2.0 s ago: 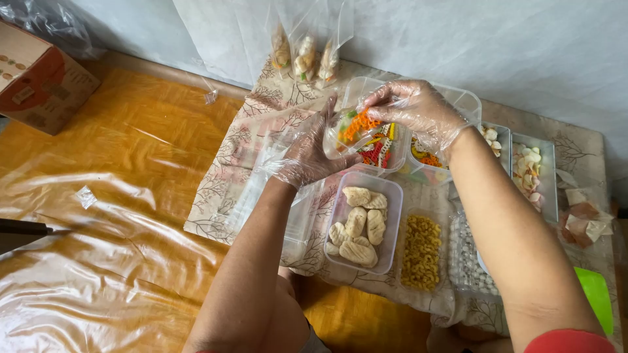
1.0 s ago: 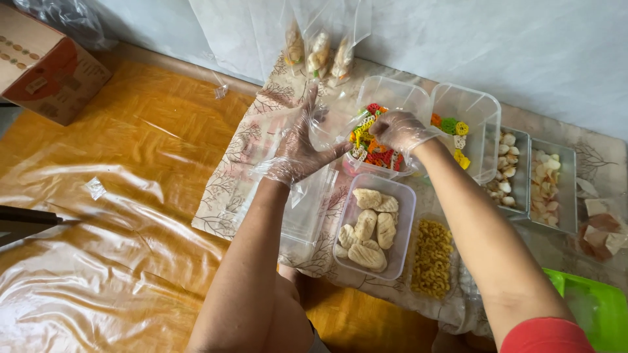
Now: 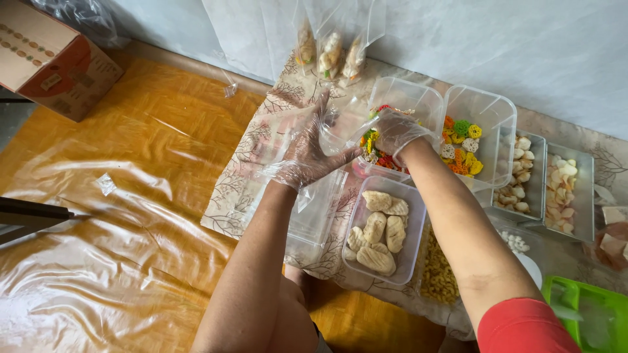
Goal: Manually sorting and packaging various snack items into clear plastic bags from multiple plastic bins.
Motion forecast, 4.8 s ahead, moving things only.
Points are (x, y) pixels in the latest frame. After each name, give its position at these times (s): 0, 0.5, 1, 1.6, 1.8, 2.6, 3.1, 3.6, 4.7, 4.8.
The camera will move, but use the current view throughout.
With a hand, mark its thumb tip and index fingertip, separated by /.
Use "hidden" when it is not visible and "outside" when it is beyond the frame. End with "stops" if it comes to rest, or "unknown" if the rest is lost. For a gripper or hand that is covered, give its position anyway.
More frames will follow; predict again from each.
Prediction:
clear plastic bag: (341, 127) (336, 129) (345, 131) (366, 136) (367, 139) (367, 136) (369, 135) (371, 135) (342, 141) (351, 138)
green and yellow lattice crackers: hidden (380, 123) (407, 115) (399, 129) (396, 141) (398, 137) (395, 124) (385, 115) hidden hidden
left hand: (358, 153)/(319, 87) (353, 154)/(324, 92) (362, 156)/(330, 92) (376, 171)/(356, 97) (379, 174)/(360, 96) (379, 172)/(355, 95) (381, 171)/(344, 96) (382, 174)/(357, 97) (309, 117)/(323, 60) (337, 134)/(343, 62)
right hand: (377, 137)/(383, 122) (384, 121)/(383, 119) (408, 108)/(408, 105) (403, 120)/(397, 120) (397, 128)/(389, 125) (394, 131)/(388, 119) (395, 112)/(398, 104) (395, 100)/(400, 92) (386, 174)/(378, 161) (400, 175)/(393, 156)

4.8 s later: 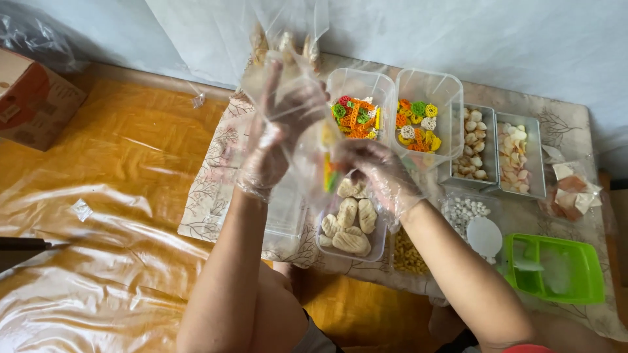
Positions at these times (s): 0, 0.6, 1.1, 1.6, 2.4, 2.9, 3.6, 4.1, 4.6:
clear plastic bag: (299, 127) (300, 135) (348, 141) (406, 132) (429, 158) (441, 153) (458, 148) (428, 164) (464, 159)
left hand: (276, 124)/(280, 56) (226, 97)/(277, 66) (353, 146)/(300, 67) (441, 161)/(365, 85) (447, 187)/(419, 87) (440, 179)/(441, 94) (432, 156)/(425, 167) (437, 146)/(414, 167) (443, 147)/(425, 166)
right hand: (354, 158)/(346, 141) (416, 140)/(411, 137) (392, 213)/(387, 173) (422, 212)/(429, 174) (455, 202)/(446, 196) (467, 184)/(460, 192) (444, 181)/(434, 176) (435, 179)/(428, 176) (427, 177)/(423, 176)

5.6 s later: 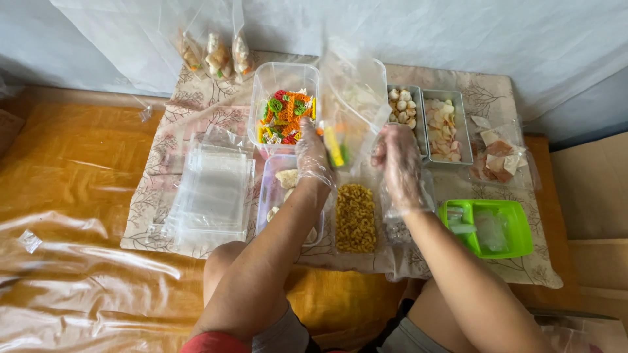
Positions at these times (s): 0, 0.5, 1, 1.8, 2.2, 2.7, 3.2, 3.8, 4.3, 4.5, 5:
clear plastic bag: (351, 110) (385, 97) (374, 124) (361, 147) (359, 150) (359, 145) (357, 161) (341, 139) (336, 133) (338, 135) (345, 138)
left hand: (304, 115)/(322, 128) (307, 117)/(325, 127) (333, 129)/(337, 124) (349, 144)/(346, 147) (357, 151)/(354, 152) (350, 128)/(340, 136) (333, 165)/(329, 160) (322, 131)/(317, 139) (321, 116)/(318, 124) (323, 119)/(319, 124) (320, 114)/(321, 121)
right hand: (387, 135)/(378, 132) (401, 134)/(398, 131) (399, 139)/(398, 139) (377, 148)/(376, 140) (363, 151)/(361, 148) (370, 148)/(370, 145) (396, 158)/(381, 151) (346, 117)/(345, 107) (333, 114)/(336, 112) (336, 105)/(338, 109) (388, 111)/(375, 101)

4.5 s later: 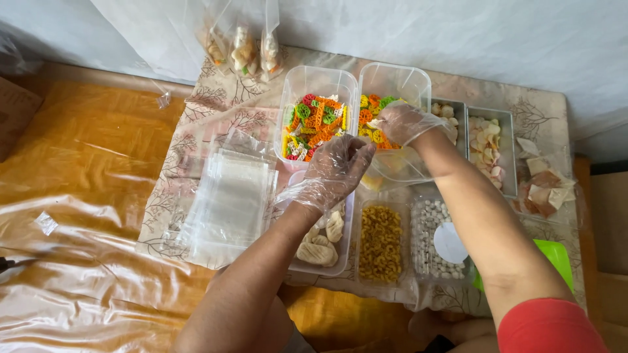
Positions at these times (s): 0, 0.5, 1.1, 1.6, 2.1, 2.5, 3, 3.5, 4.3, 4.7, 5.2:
clear plastic bag: (388, 169) (394, 172) (460, 140) (483, 131) (466, 117) (478, 123) (438, 138) (408, 177) (409, 179) (404, 178) (410, 175)
white lattice cracker: (376, 123) (381, 138) (391, 167) (413, 169) (415, 173) (416, 176) hidden hidden hidden hidden hidden
left hand: (374, 149)/(365, 151) (370, 144)/(367, 146) (375, 138)/(381, 132) (380, 137)/(392, 139) (396, 148)/(395, 153) (400, 156)/(397, 161) (380, 159)/(381, 147) (379, 166)/(378, 162) (406, 184)/(393, 191) (389, 171)/(375, 172) (388, 157)/(378, 160)
right hand: (379, 119)/(379, 123) (444, 140)/(430, 126) (504, 160)/(496, 149) (508, 161)/(511, 140) (482, 166)/(482, 158) (470, 173)/(468, 168) (466, 169)/(463, 165) (436, 181)/(442, 180) (410, 192)/(413, 177) (424, 187)/(417, 174) (453, 140)/(457, 125)

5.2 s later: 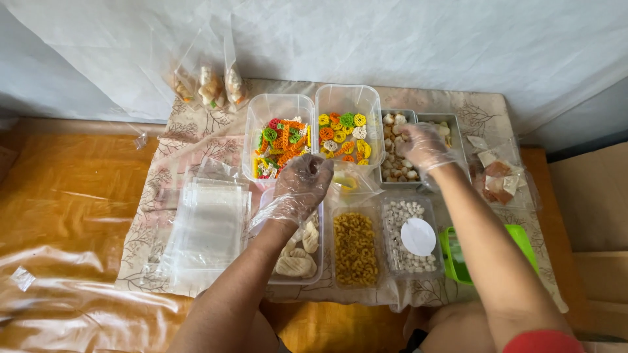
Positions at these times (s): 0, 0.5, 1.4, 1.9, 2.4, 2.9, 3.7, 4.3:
handful of round white-brown crackers: hidden hidden hidden hidden (403, 137) (407, 137) (360, 163) (357, 165)
left hand: (329, 165)/(323, 170) (327, 157)/(322, 167) (328, 159)/(324, 168) (328, 159)/(325, 169) (330, 158)/(325, 166) (329, 147)/(323, 170) (338, 173)/(326, 168) (340, 173)/(330, 165)
right hand: (398, 146)/(400, 133) (382, 150)/(384, 134) (375, 150)/(382, 139) (380, 148)/(379, 144) (410, 122)/(400, 126) (400, 129)/(401, 125) (354, 170)/(348, 162) (352, 176)/(344, 159)

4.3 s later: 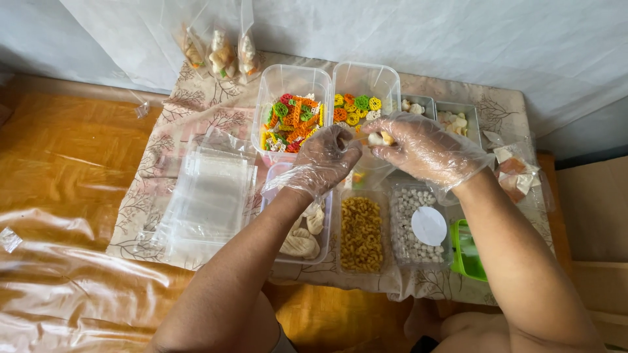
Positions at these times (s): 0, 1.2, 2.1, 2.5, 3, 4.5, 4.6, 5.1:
clear plastic bag: (369, 162) (389, 129) (430, 105) (404, 127) (368, 130) (382, 143) (382, 142) (377, 139)
handful of round white-brown crackers: (380, 138) (371, 169) hidden hidden hidden hidden hidden hidden
left hand: (361, 147)/(349, 140) (342, 129)/(345, 126) (373, 126)/(378, 123) (402, 186)/(338, 102) (407, 183)/(325, 92) (397, 190)/(373, 96) (394, 189)/(370, 95) (395, 183)/(368, 101)
right hand: (375, 150)/(367, 132) (438, 121)/(439, 115) (429, 160)/(427, 148) (418, 176)/(420, 173) (382, 193)/(385, 191) (414, 189)/(398, 185) (416, 192)/(401, 186) (405, 186)/(392, 183)

